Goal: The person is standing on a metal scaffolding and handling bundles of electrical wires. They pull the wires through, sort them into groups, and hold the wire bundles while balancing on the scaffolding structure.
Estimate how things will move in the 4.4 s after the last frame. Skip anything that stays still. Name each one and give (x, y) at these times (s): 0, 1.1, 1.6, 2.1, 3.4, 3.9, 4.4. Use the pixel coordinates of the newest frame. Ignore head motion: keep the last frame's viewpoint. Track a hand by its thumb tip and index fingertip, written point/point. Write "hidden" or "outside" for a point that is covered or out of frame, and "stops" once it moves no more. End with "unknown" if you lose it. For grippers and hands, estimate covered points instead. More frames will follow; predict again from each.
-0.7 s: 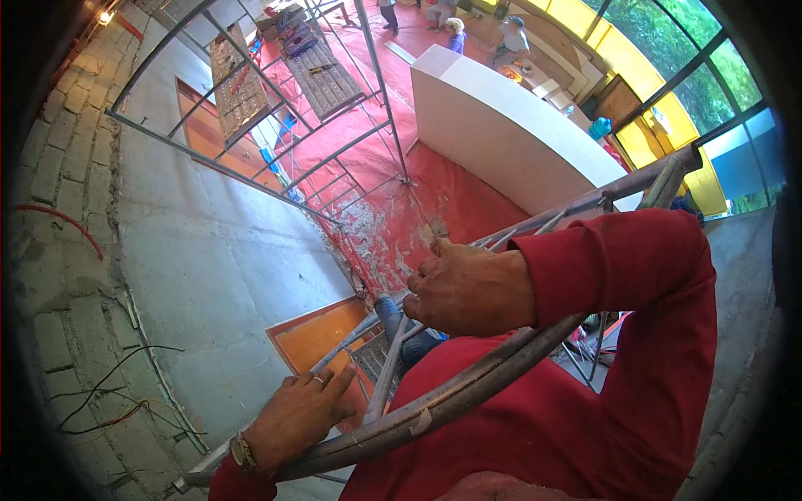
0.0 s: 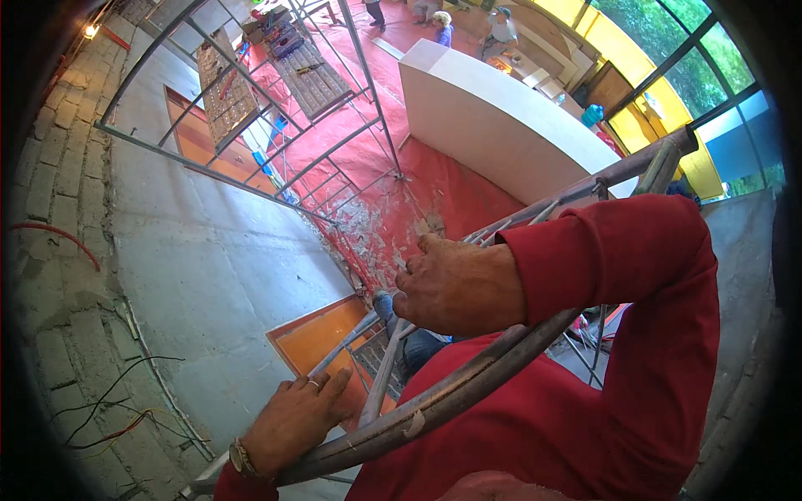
left hand: (346, 418)/(343, 369) (347, 419)/(342, 372) (347, 418)/(342, 371) (348, 417)/(341, 371) (351, 416)/(342, 371) (352, 414)/(345, 371) (370, 426)/(358, 367)
right hand: (428, 317)/(420, 303) (434, 317)/(421, 303) (432, 315)/(418, 301) (432, 315)/(418, 302) (431, 310)/(423, 297) (437, 315)/(421, 299) (450, 322)/(430, 307)

